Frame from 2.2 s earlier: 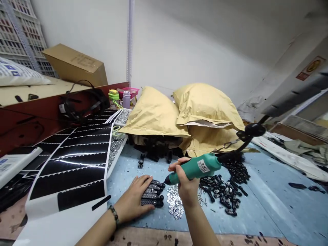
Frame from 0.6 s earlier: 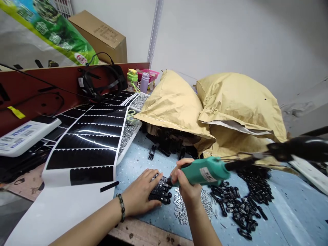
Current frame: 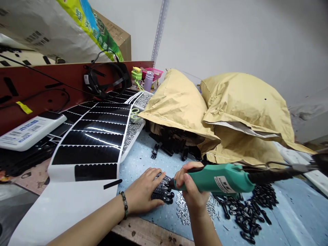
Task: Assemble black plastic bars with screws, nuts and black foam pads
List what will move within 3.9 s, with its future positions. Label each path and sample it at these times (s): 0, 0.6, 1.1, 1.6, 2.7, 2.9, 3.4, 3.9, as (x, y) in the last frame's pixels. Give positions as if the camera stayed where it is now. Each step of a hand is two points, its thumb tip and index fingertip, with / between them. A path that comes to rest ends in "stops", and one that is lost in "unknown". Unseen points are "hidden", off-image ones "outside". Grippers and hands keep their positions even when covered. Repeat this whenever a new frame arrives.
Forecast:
green electric screwdriver: (215, 180) (223, 189) (220, 195) (224, 206) outside hidden hidden hidden
bunch of black plastic bars: (163, 190) (164, 189) (165, 189) (164, 190) (164, 194) (165, 194) (163, 190) (157, 197)
left hand: (162, 204)/(168, 175) (163, 204)/(167, 175) (164, 205)/(167, 175) (164, 204)/(167, 175) (165, 215)/(167, 175) (158, 214)/(165, 188) (156, 195)/(161, 183) (152, 189)/(152, 190)
right hand: (186, 172)/(187, 169) (184, 179)/(186, 175) (182, 184)/(184, 182) (186, 194)/(187, 191) unknown

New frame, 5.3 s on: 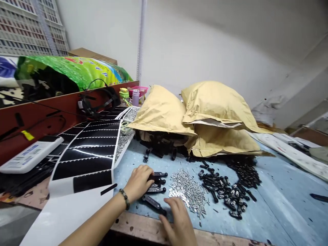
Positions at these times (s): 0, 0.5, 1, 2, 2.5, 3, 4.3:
bunch of black plastic bars: (155, 188) (153, 186) (153, 186) (143, 190) (146, 194) (148, 198) (148, 198)
single black foam strip: (109, 189) (109, 189) (109, 189) hidden hidden hidden (144, 206)
left hand: (152, 179)/(154, 177) (147, 170)/(148, 166) (143, 177)/(146, 177) (96, 216)/(101, 195) unknown
right hand: (165, 210)/(164, 201) (166, 192)/(164, 187) (164, 175)/(161, 173) (134, 190)/(130, 189) (63, 155)/(53, 163) unknown

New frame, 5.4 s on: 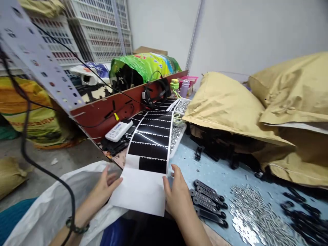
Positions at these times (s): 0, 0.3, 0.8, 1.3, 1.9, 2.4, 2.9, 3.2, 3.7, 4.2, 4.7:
white sheet of black foam pads: (149, 152) (145, 156) (143, 149) (151, 142) (152, 162) (157, 163) (159, 170) stops
bunch of black foam strips: hidden hidden hidden hidden hidden (149, 175) (162, 171) (159, 177) (185, 216) (191, 217) (195, 214)
right hand: (168, 178)/(171, 167) (161, 174)/(170, 168) (146, 178)/(144, 162) (144, 166)/(148, 152) (150, 178)/(148, 174) (157, 169)/(155, 172) (164, 171)/(169, 176) (175, 206)/(174, 184) (220, 200)/(219, 212) (213, 199)/(216, 212) (212, 202)/(217, 210)

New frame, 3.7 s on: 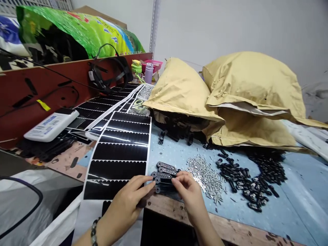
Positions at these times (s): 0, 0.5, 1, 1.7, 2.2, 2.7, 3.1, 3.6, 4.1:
bunch of black plastic bars: (166, 178) (166, 178) (166, 178) (166, 178) (168, 176) (164, 174) (164, 174) (165, 173) (170, 170)
bunch of black foam strips: (145, 200) (152, 199) (156, 195) (156, 196) (147, 179) (146, 189) (148, 195) (151, 185) hidden
left hand: (141, 194)/(158, 182) (139, 196)/(162, 183) (143, 192)/(164, 180) (146, 189)/(165, 178) (151, 179)/(159, 171) (145, 185)/(155, 172) (139, 190)/(156, 177) (151, 182)/(163, 173) (161, 180)/(167, 168)
right hand: (175, 175)/(175, 185) (171, 176)/(173, 185) (171, 178)/(175, 184) (172, 178)/(175, 183) (171, 177)/(173, 171) (168, 169)/(169, 169) (164, 170)/(166, 172) (165, 178)/(164, 169) (176, 165)/(178, 172)

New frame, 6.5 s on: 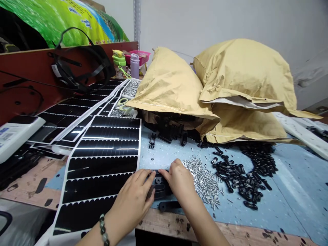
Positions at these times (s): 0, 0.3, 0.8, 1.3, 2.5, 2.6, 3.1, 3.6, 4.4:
bunch of black plastic bars: (161, 188) (165, 190) (168, 186) (168, 193) (172, 182) (179, 187) (168, 201) (161, 200) (161, 189)
bunch of black foam strips: hidden hidden hidden hidden (157, 184) (164, 182) (149, 194) (142, 189) (145, 219)
left hand: (152, 189)/(158, 172) (162, 217)/(160, 167) (157, 199)/(166, 172) (162, 201)/(169, 176) (173, 193)/(169, 171) (181, 193)/(175, 183) (155, 181)/(161, 187) (150, 203)/(162, 188) (152, 208)/(158, 185)
right hand: (164, 169)/(169, 171) (178, 192)/(186, 172) (162, 209)/(158, 185) (175, 203)/(171, 183) (207, 209)/(204, 188) (220, 205)/(212, 181) (182, 175)/(176, 178) (173, 175)/(169, 167) (177, 192)/(179, 201)

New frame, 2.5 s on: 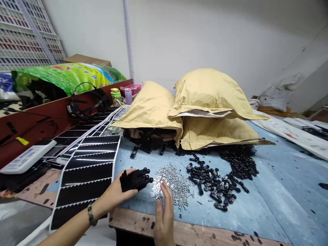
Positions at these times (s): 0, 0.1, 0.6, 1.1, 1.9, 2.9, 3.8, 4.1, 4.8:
bunch of black plastic bars: (137, 180) (139, 182) (131, 195) (126, 193) (128, 186) stops
bunch of black foam strips: (124, 181) (127, 177) (115, 187) (110, 183) (110, 207) hidden (103, 218) (103, 219) (110, 216)
left hand: (136, 188)/(138, 172) (137, 185)/(139, 181) (121, 177)/(128, 184) (113, 191)/(126, 183) (120, 202)/(124, 180) (108, 216)/(126, 197) (113, 205)/(124, 191) (114, 205)/(124, 192) (116, 209)/(125, 191)
right hand: (159, 200)/(161, 183) (164, 192)/(164, 176) (146, 175)/(143, 178) (140, 175)/(139, 170) (138, 186)/(142, 195) (127, 197)/(133, 190) (132, 186)/(133, 196) (133, 187)/(134, 197) (130, 188)/(137, 192)

